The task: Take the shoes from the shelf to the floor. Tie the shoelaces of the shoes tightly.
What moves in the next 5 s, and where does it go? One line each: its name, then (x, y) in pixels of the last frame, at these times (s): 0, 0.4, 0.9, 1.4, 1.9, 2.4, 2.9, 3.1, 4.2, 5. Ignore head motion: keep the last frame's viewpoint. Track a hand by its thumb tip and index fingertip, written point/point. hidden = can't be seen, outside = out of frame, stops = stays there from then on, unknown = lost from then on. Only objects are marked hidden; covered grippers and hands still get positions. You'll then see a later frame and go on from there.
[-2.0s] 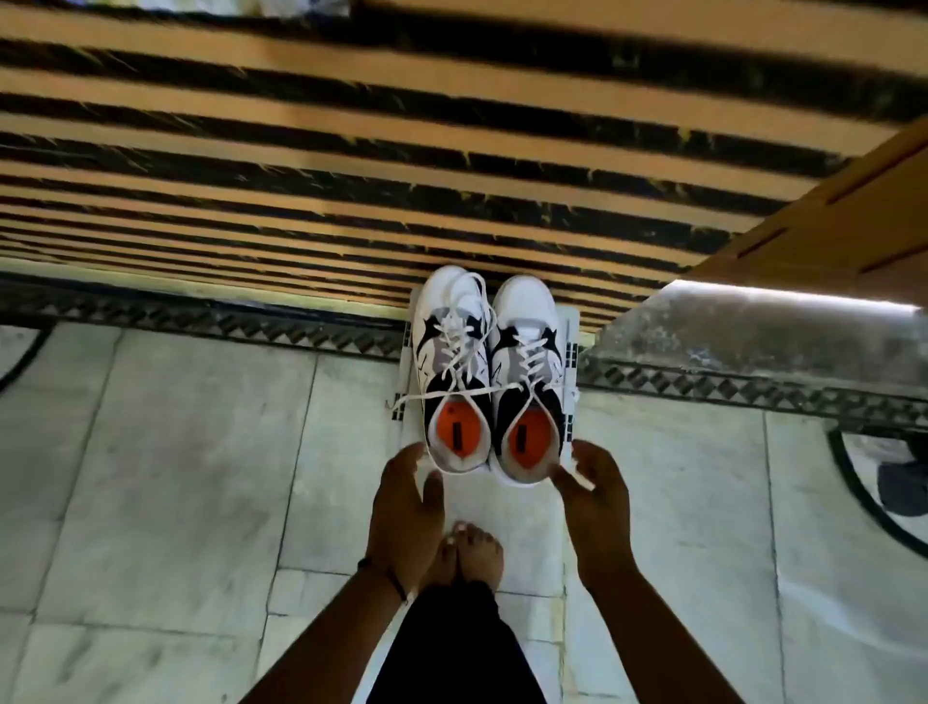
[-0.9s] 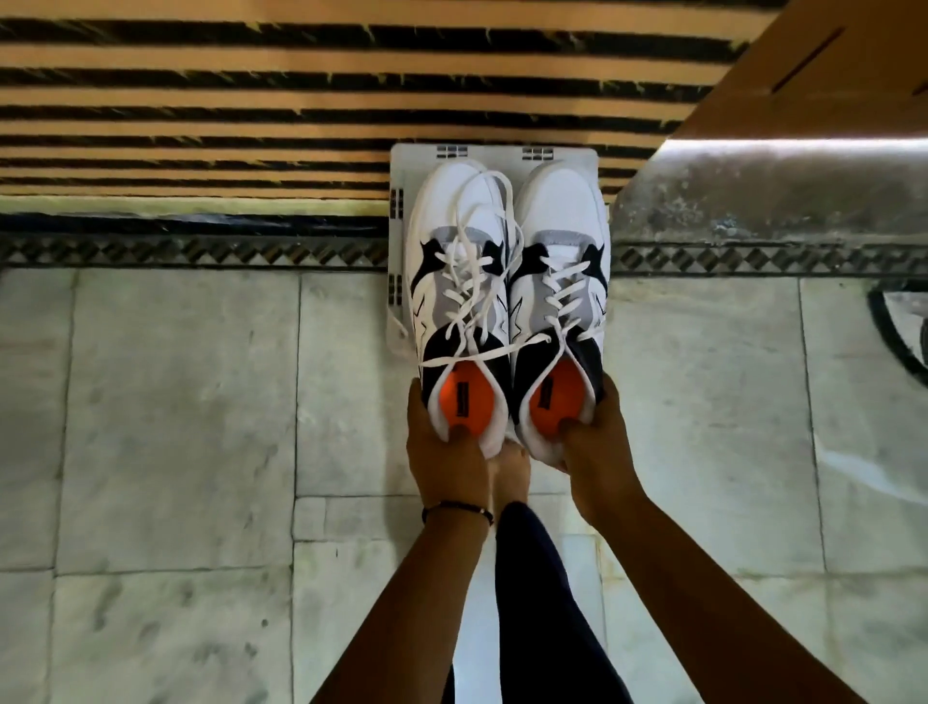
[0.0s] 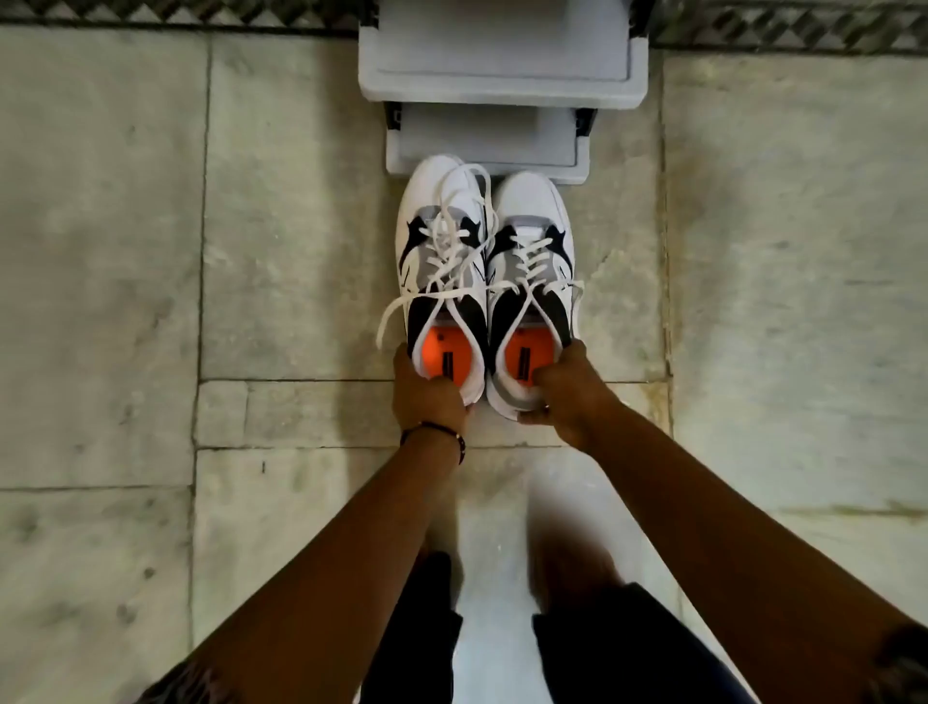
white and black sneaker: (442, 279) (450, 293) (451, 313) (451, 321) (450, 326) (448, 336) (449, 344) (452, 353) (450, 343) (446, 333)
white and black sneaker: (531, 295) (532, 302) (526, 315) (527, 335) stops
left hand: (447, 379)/(420, 336) (456, 367)/(428, 336) (464, 371)/(428, 298) (469, 363)/(433, 286) (458, 281)/(460, 298) (446, 233)/(470, 241) (454, 209)/(476, 233) (466, 206)/(482, 226) (472, 269)/(463, 272) (390, 207)/(411, 198)
right hand: (525, 370)/(539, 345) (517, 374)/(539, 338) (507, 402)/(484, 375) (545, 220)/(543, 188) (463, 296)/(463, 307) (433, 304)/(432, 301) (424, 265)/(434, 267) (429, 236)/(448, 260) (472, 240)/(454, 238) (484, 205)/(473, 217)

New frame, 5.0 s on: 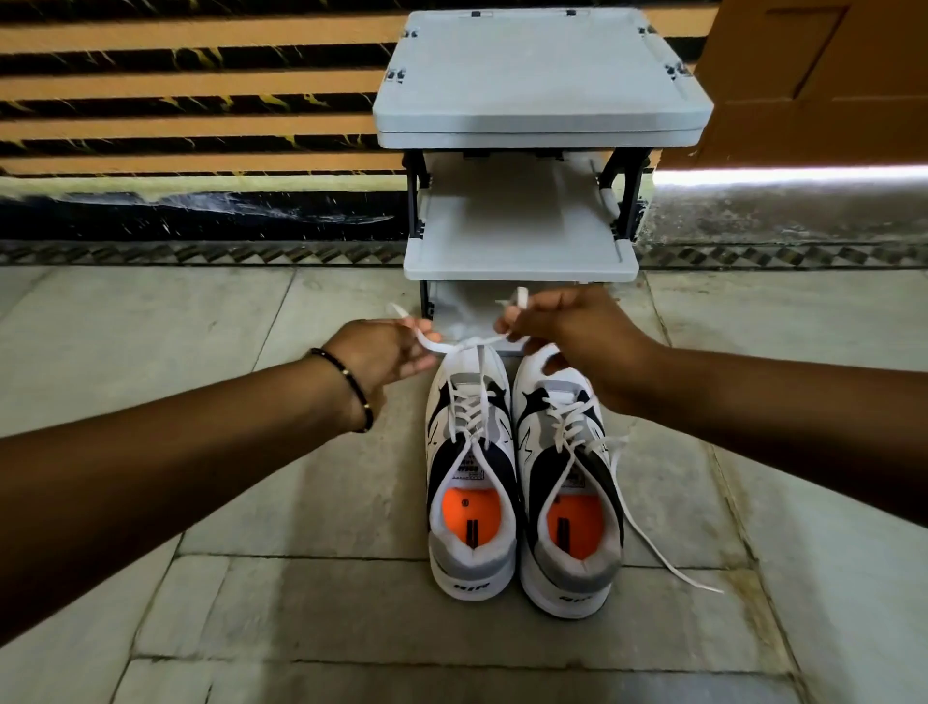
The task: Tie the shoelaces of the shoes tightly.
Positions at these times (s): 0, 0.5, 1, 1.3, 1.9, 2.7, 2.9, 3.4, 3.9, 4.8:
left hand: (416, 329)/(438, 330) (417, 409)/(387, 364) (447, 403)/(471, 403) (393, 418)/(424, 436) (378, 417)/(411, 430) (440, 410)/(470, 387) (453, 412)/(472, 406) (466, 406)/(468, 403) (470, 404)/(472, 400) (459, 410)/(463, 402)
right hand: (510, 315)/(499, 330) (526, 389)/(559, 387) (486, 399)/(473, 400) (515, 423)/(510, 427) (558, 437)/(536, 439) (476, 399)/(459, 395) (475, 405)/(451, 393) (477, 409)/(456, 402) (471, 402)/(468, 401) (481, 399)/(464, 406)

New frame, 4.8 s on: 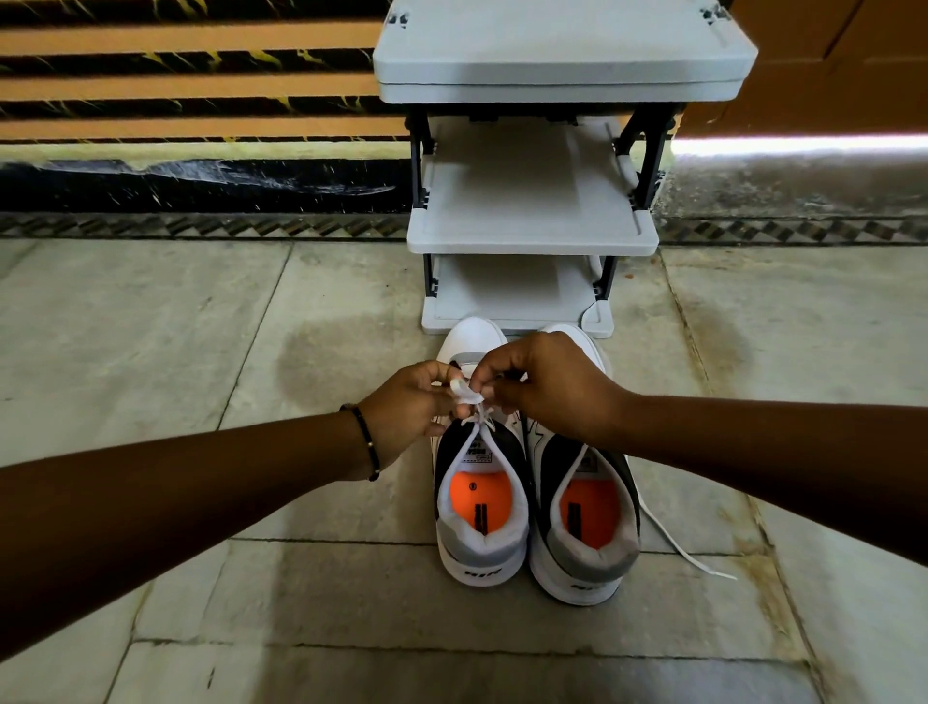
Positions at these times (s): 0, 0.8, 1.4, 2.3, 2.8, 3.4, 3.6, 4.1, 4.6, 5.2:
white and black sneaker: (480, 451) (480, 453) (473, 454) (494, 464) stops
white and black sneaker: (580, 464) (580, 464) (580, 464) (580, 461) (592, 465) (590, 468) (590, 468) (602, 464) (587, 469) (582, 466)
left hand: (464, 394)/(469, 386) (462, 376)/(478, 377) (428, 370)/(420, 377) (599, 420)/(570, 421) (595, 368)/(615, 354) (618, 420)/(594, 426) (613, 425)/(607, 443) (591, 408)/(628, 362) (580, 392)/(598, 398) (463, 366)/(490, 368)
right hand: (488, 383)/(470, 390) (459, 401)/(466, 375) (507, 427)/(537, 426) (606, 434)/(613, 444) (580, 392)/(580, 409) (614, 403)/(600, 398) (610, 396)/(610, 390) (608, 377)/(611, 370) (580, 387)/(590, 385) (640, 364)/(656, 380)

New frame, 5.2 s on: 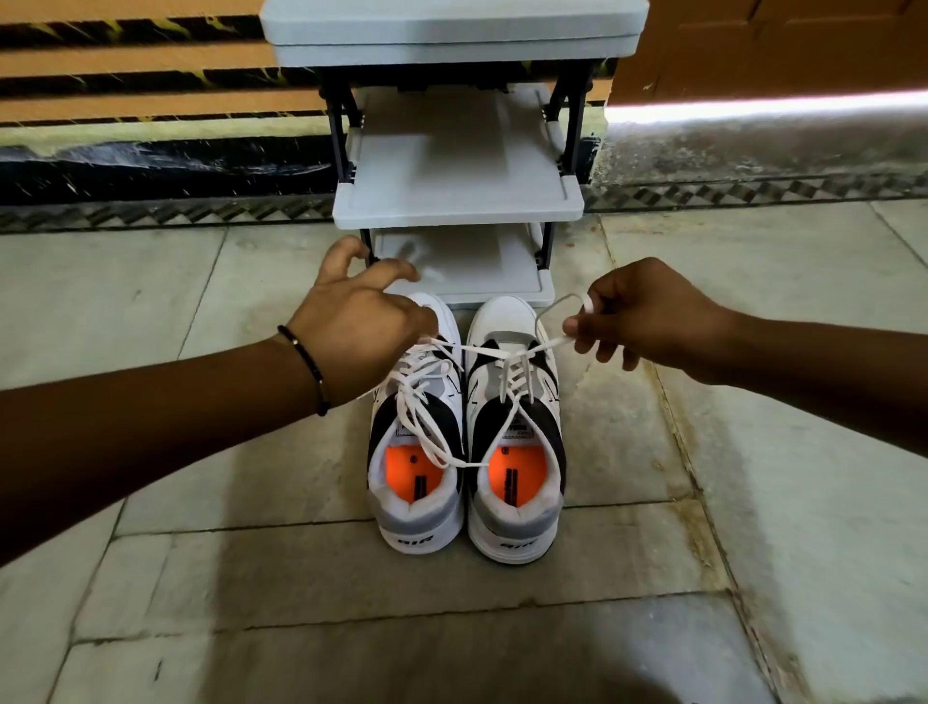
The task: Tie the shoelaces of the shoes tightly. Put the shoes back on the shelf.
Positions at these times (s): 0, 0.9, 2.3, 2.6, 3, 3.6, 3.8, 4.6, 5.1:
left hand: (391, 339)/(418, 338) (458, 374)/(490, 372) (509, 353)/(522, 340) (522, 367)/(522, 367) (516, 351)/(507, 352) (517, 382)/(516, 349) (515, 386)/(515, 345) (455, 352)/(469, 357) (405, 409)/(382, 358)
right hand: (561, 324)/(578, 339) (539, 408)/(543, 409) (514, 353)/(497, 335) (520, 363)/(504, 359) (525, 359)/(514, 356) (525, 376)/(522, 376) (523, 376)/(520, 363) (566, 400)/(594, 404) (554, 443)/(561, 401)

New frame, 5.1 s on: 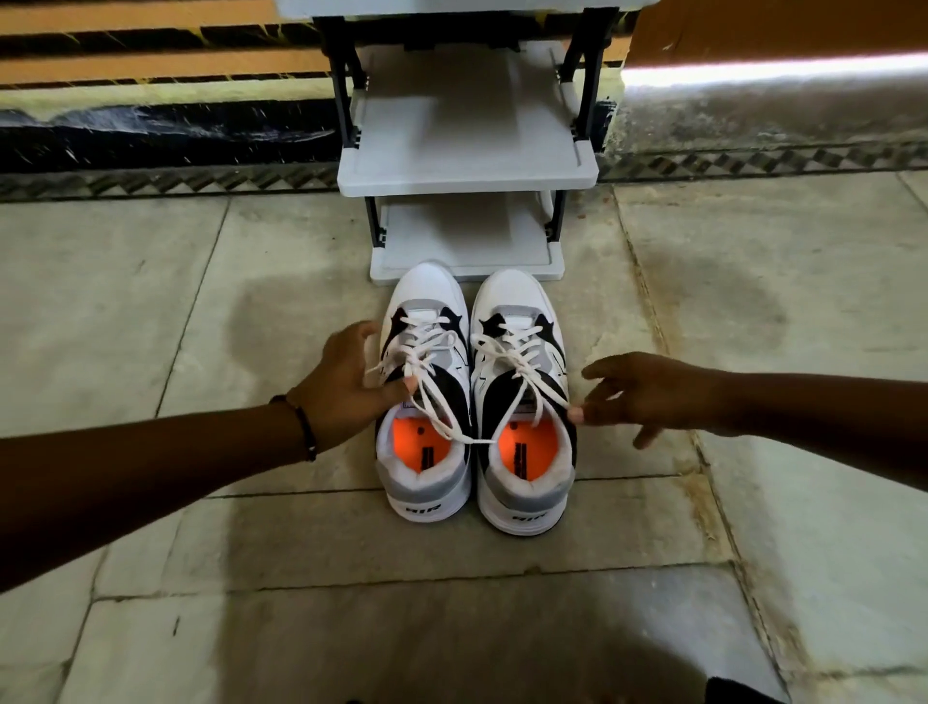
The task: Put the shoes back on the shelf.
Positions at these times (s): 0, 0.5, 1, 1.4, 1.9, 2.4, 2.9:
white and black sneaker: (425, 392) (412, 345) (368, 272) hidden hidden outside outside
white and black sneaker: (521, 401) (509, 381) (517, 337) hidden outside outside outside
left hand: (412, 381)/(389, 330) (422, 438)/(408, 366) (396, 379)/(377, 370) unknown
right hand: (562, 416)/(569, 376) (518, 401)/(542, 346) (545, 375)/(539, 296) unknown

